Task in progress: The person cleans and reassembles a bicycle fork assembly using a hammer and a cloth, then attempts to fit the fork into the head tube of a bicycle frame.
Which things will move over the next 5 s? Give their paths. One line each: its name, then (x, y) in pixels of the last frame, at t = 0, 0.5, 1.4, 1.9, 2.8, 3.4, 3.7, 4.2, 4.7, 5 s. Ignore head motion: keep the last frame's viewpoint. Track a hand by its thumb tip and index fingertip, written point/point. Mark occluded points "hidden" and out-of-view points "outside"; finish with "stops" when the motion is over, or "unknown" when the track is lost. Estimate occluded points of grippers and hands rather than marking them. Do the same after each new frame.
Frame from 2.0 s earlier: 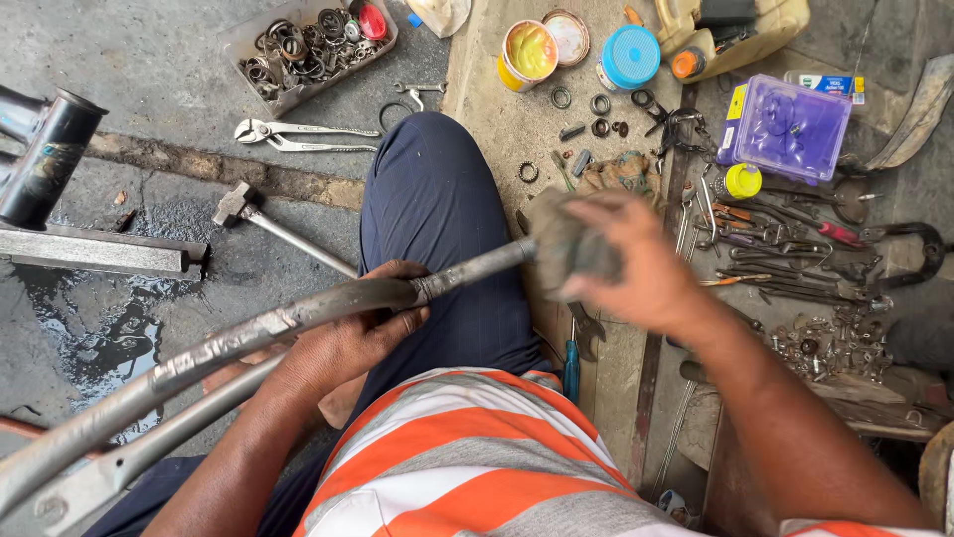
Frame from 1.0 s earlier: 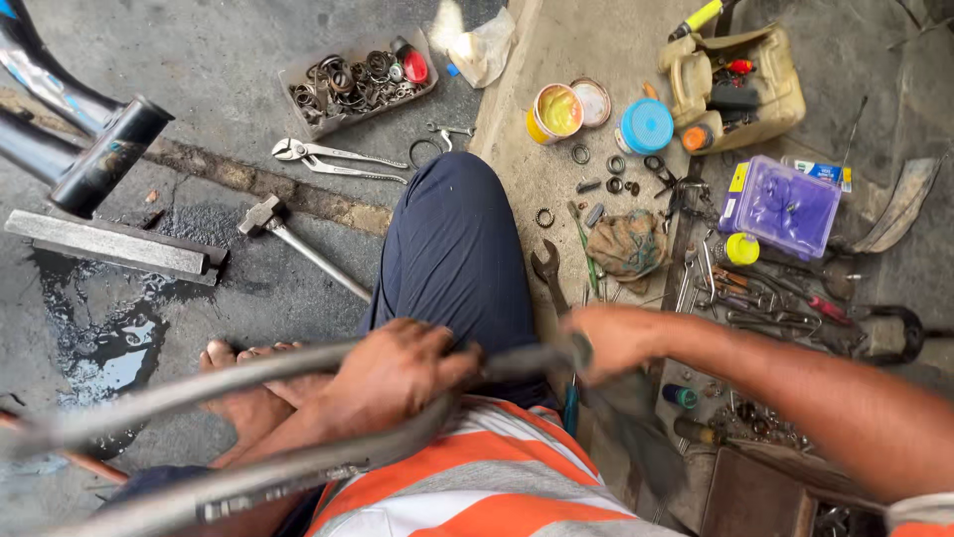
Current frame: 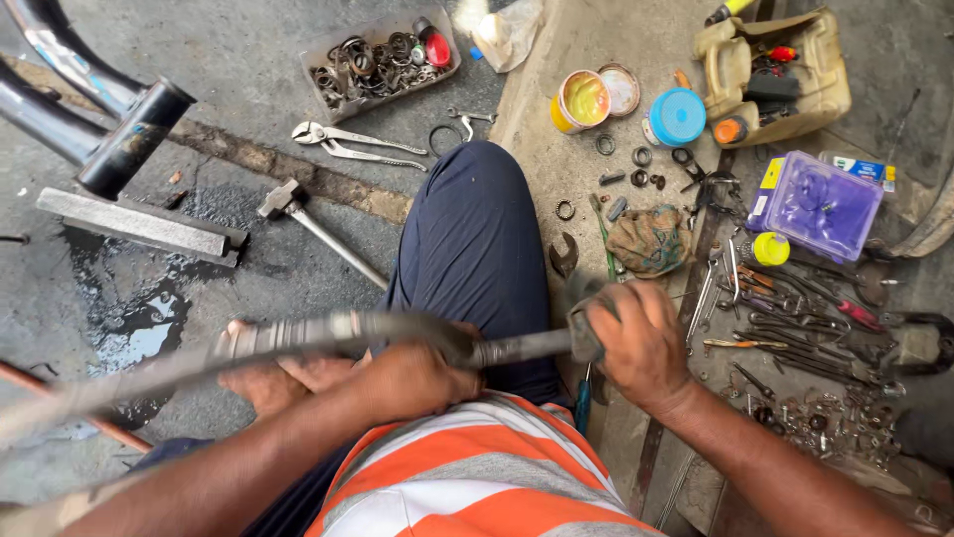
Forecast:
silver bicycle fork: (350, 330) (368, 335) (314, 286) (28, 337) (63, 353) (70, 356) (70, 362) (67, 352) (99, 354) (135, 353)
metal-handled hammer: (313, 227) (313, 227) (313, 227) (313, 227) (254, 232) (235, 243) (218, 217) (204, 232) (215, 225) (267, 233)
dark green cloth: (587, 321) (585, 345) (645, 329) (616, 338) hidden hidden hidden hidden hidden hidden
left hand: (473, 381)/(478, 368) (487, 380)/(482, 369) (421, 351)/(422, 340) (210, 299)/(202, 333) (183, 322)/(174, 334) (196, 321)/(168, 318) (191, 320)/(156, 310) (198, 322)/(186, 330) (215, 315)/(215, 333) (231, 313)/(237, 330)
right hand: (594, 340)/(590, 309) (596, 358)/(592, 329) (641, 352)/(649, 290) (442, 205)/(438, 177) (271, 240)/(279, 218) (267, 248)/(280, 231) (245, 234)/(249, 216) (248, 248)/(249, 214) (256, 243)/(263, 219) (296, 238)/(306, 220)

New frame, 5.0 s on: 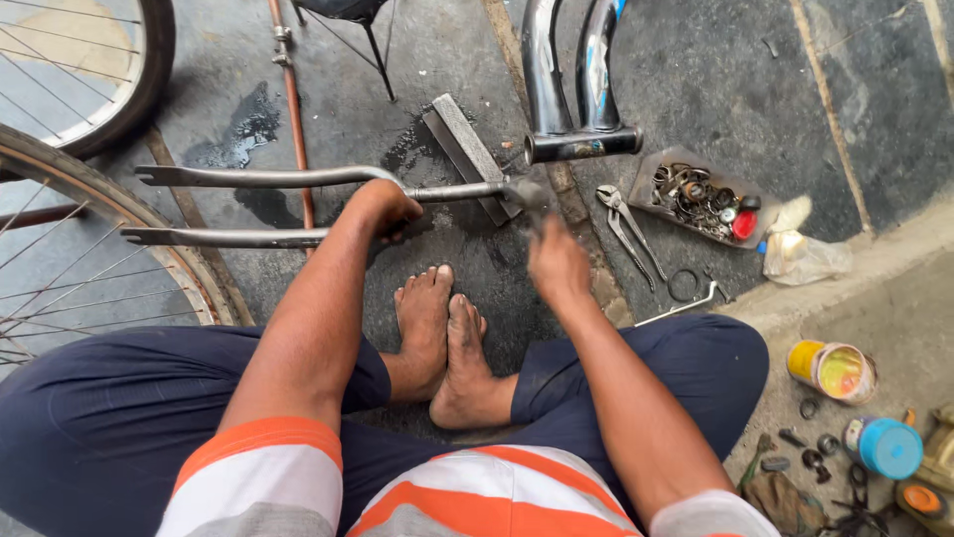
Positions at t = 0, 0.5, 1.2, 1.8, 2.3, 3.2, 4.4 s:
silver bicycle fork: (350, 175) (346, 195) (349, 173) (328, 181) (335, 189) (315, 187) (316, 183)
metal-handled hammer: (537, 218) (555, 205) (552, 233) (524, 218) (560, 220) (546, 197) (536, 211)
left hand: (419, 215)/(409, 228) (424, 215)/(413, 228) (402, 238)/(374, 201) (376, 208)/(371, 201) (381, 207)/(374, 202) (399, 214)/(382, 184) (378, 180)/(377, 185)
right hand: (534, 233)/(549, 230) (526, 204)/(544, 193) (549, 252)/(565, 233) (522, 230)/(535, 205) (543, 230)/(550, 219) (543, 216)/(559, 210) (531, 230)/(551, 216)

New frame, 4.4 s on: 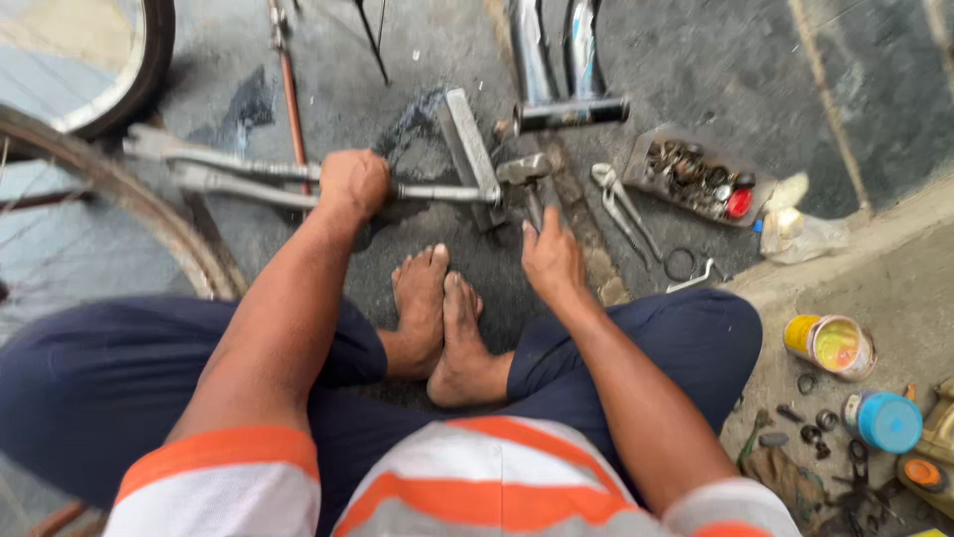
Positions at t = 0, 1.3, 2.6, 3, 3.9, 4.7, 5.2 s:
silver bicycle fork: (310, 175) (385, 195) (362, 146) (361, 150) (364, 153) (351, 178) (352, 171)
metal-handled hammer: (534, 204) (538, 231) (580, 193) (547, 220) (563, 205) (608, 216) (566, 245)
left hand: (373, 173)/(372, 177) (386, 149)/(390, 140) (404, 209)/(394, 201) (403, 208)/(391, 199) (403, 218)/(391, 198) stops
right hand: (528, 224)/(548, 209) (539, 257)/(552, 253) (567, 217)/(582, 204) (540, 239)/(557, 230) (554, 234)/(567, 231) (571, 226)/(586, 228) (547, 245)/(550, 244)

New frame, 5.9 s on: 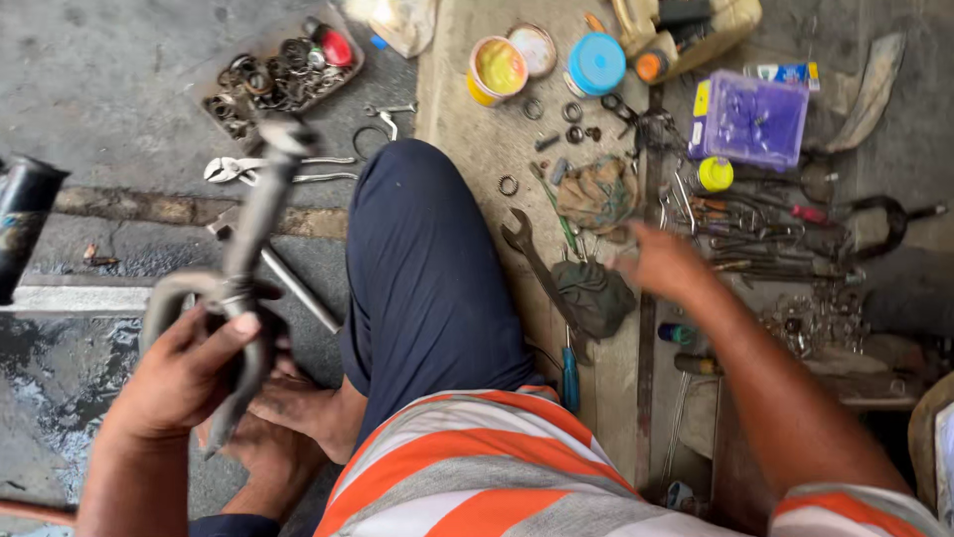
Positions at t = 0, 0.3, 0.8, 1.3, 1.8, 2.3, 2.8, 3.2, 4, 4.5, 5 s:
silver bicycle fork: (224, 291) (336, 284) (328, 281) (325, 317) (308, 378) (271, 325) (278, 316) (272, 320) (317, 315) (324, 341) (318, 398)
dark green cloth: (593, 297) (577, 294) (579, 246) (547, 256) (582, 353) (562, 258) (531, 250) (533, 245) (528, 249) (536, 268) (538, 282)
left hand: (248, 320)/(264, 305) (381, 339)/(376, 310) (415, 339)/(401, 322) (439, 365)/(434, 324) (447, 386)/(441, 360) (394, 358)/(381, 335) (409, 353)/(393, 354) (411, 348)/(397, 352) (445, 365)/(440, 350) (456, 380)/(448, 373) (456, 393)/(455, 364)
right hand: (609, 261)/(624, 224) (590, 306)/(601, 253) (579, 285)/(583, 205) (556, 288)/(554, 252) (572, 329)/(561, 302) (554, 283)/(564, 207) (531, 292)/(550, 220) (545, 271)/(587, 209) (553, 279)/(546, 237) (550, 301)/(558, 278) (566, 332)/(561, 317)

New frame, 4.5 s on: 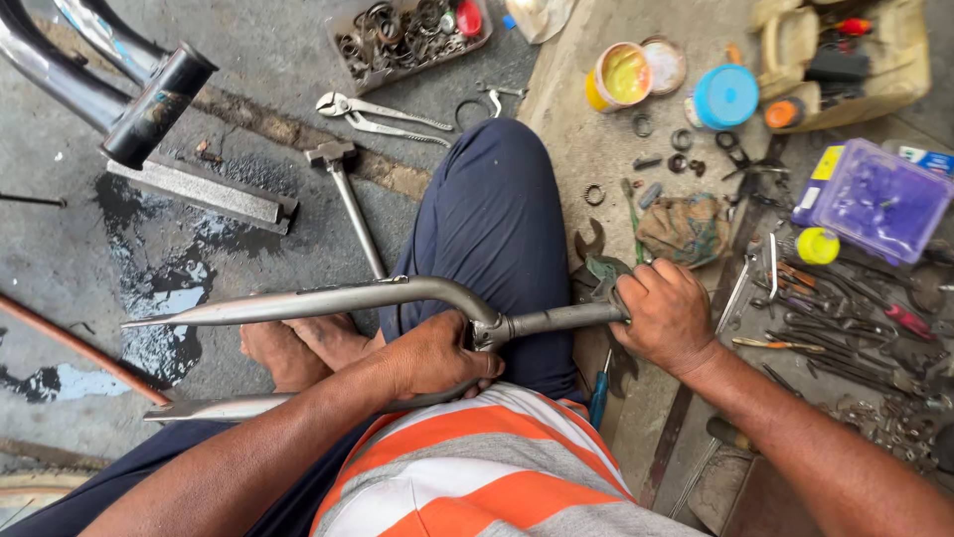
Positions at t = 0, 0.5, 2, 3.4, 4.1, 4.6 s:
silver bicycle fork: (388, 291) (368, 342) (366, 417) (342, 381) (353, 277) (369, 259)
dark green cloth: (610, 283) (601, 298) (617, 315) (615, 318) (622, 300) (615, 293)
left hand: (500, 368)/(493, 359) (498, 381)/(503, 352) (516, 385)/(516, 364) (499, 365)/(494, 347) (420, 345)/(415, 337) (427, 312)/(411, 318)
right hand: (614, 321)/(631, 301) (616, 357)/(615, 340) (638, 403)/(618, 379) (605, 330)/(614, 310) (654, 332)/(664, 276) (638, 277)/(648, 258)

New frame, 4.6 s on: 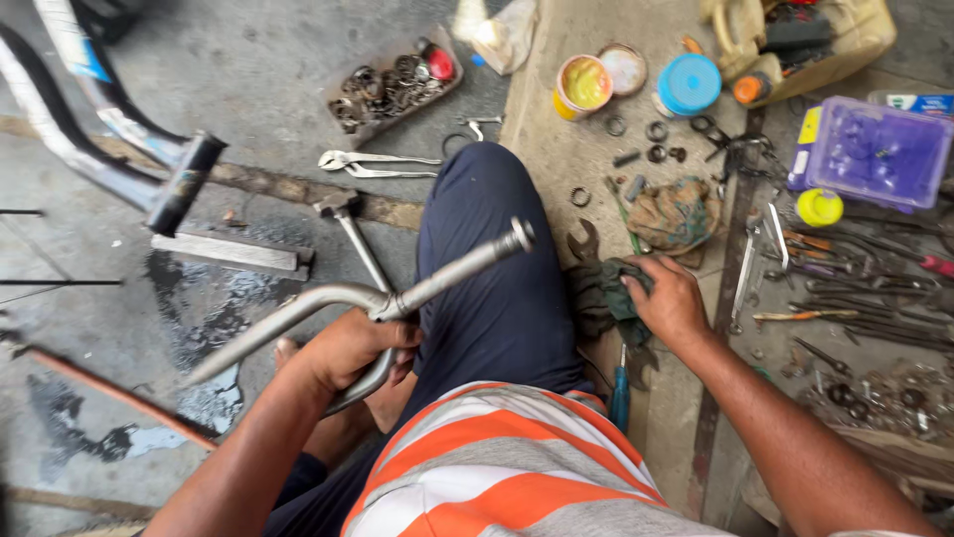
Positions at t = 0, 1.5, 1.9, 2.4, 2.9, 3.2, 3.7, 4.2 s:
silver bicycle fork: (358, 297) (355, 301) (370, 298) (245, 313) (135, 392) (158, 377) (171, 373) (172, 380)
metal-handled hammer: (356, 239) (356, 239) (356, 239) (356, 239) (363, 254) (379, 240) (280, 260) (279, 239)
dark green cloth: (607, 298) (621, 281) (622, 280) (590, 303) hidden hidden hidden hidden
left hand: (417, 338)/(403, 346) (446, 348)/(447, 332) (479, 339)/(476, 329) (365, 333)/(359, 339) (226, 369)/(228, 375) (244, 365)/(241, 376) (254, 356)/(255, 368) (253, 363)/(255, 371)
right hand: (625, 280)/(631, 260) (632, 283)/(633, 241) (630, 300)/(625, 253) (566, 232)/(564, 201) (353, 254)/(373, 235) (370, 246)/(386, 230) (297, 283)/(298, 262) (295, 257)/(306, 236)

